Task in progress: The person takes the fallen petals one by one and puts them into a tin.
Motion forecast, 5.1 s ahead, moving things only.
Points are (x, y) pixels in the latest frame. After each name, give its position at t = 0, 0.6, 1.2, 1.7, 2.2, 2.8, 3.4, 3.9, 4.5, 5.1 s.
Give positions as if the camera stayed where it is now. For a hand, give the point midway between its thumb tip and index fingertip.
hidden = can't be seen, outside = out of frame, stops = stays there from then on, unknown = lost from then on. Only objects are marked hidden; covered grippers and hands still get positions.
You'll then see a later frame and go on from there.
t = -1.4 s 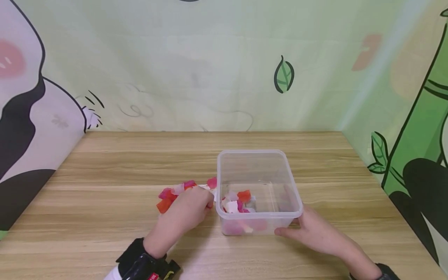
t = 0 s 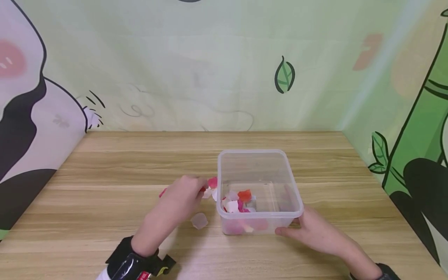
small red petal: (203, 189) (211, 170) (228, 178) hidden hidden hidden hidden hidden hidden hidden
pale pink petal: (199, 221) (199, 221) (199, 221) (199, 221) (199, 221) (199, 221) (202, 222) (201, 222) (200, 209) (212, 185)
left hand: (202, 189) (210, 176) (225, 185) (232, 191) (212, 178) (199, 207) (200, 214) (202, 214) (197, 201) (209, 179)

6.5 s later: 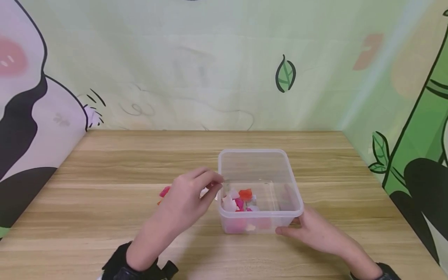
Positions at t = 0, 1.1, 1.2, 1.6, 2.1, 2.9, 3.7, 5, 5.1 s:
pale pink petal: (225, 185) (228, 201) stops
left hand: (219, 181) (182, 189) (176, 196) (169, 203) (175, 201) (176, 201) (177, 198) (199, 176) (202, 175)

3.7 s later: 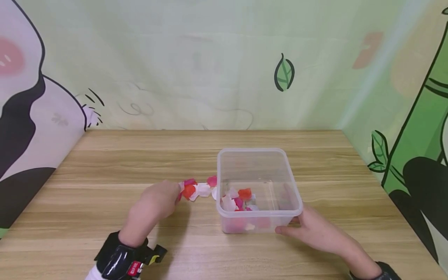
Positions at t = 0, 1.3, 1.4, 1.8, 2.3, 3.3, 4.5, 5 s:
translucent white petal: hidden hidden hidden (212, 174) (232, 191) (240, 186) stops
left hand: (176, 198) (198, 176) (201, 174) (211, 173) (228, 186) (215, 173) (174, 189) (171, 200)

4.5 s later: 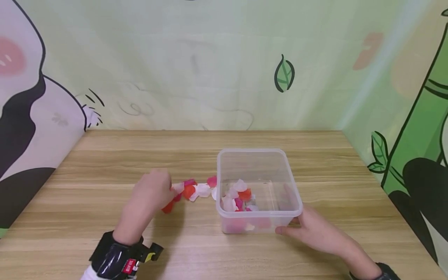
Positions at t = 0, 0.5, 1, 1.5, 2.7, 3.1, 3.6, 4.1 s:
orange-red petal: (168, 208) (167, 210) hidden hidden (180, 195) (182, 187) (191, 184) (194, 186)
magenta petal: hidden hidden hidden hidden (187, 197) (184, 208) stops
orange-red petal: (172, 196) (172, 196) (172, 196) (172, 195) hidden hidden hidden (199, 198)
left hand: (174, 190) (171, 200) (169, 199) (170, 194) (180, 187) (184, 187) (190, 182) (193, 183)

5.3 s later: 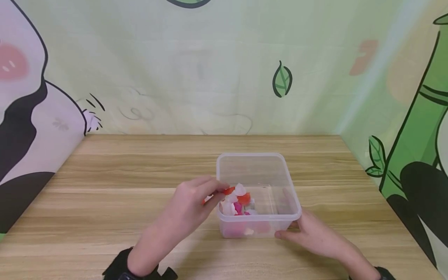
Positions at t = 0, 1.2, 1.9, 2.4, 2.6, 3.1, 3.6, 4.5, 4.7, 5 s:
orange-red petal: (228, 191) (243, 209) stops
magenta petal: (183, 212) (183, 212) (183, 212) (183, 212) (183, 211) (185, 209) (186, 205) (204, 177) (209, 176) (218, 182)
left hand: (224, 189) (196, 182) (182, 195) (183, 197) (182, 197) (182, 195) (184, 195) (202, 175) (207, 175) (215, 180)

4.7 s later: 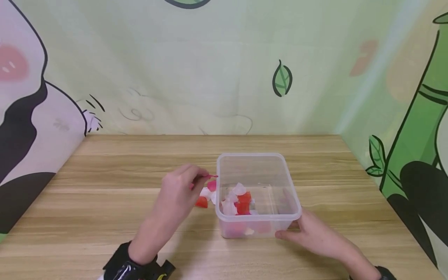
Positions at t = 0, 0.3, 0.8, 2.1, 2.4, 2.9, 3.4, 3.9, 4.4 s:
magenta petal: (209, 176) (219, 182) (228, 192) (231, 212) stops
dark pink petal: hidden hidden hidden hidden hidden (188, 206) (191, 201) (194, 196) (206, 187)
left hand: (208, 176) (215, 181) (223, 186) (186, 193) (183, 197) (184, 201) (185, 201) (191, 199) (205, 187)

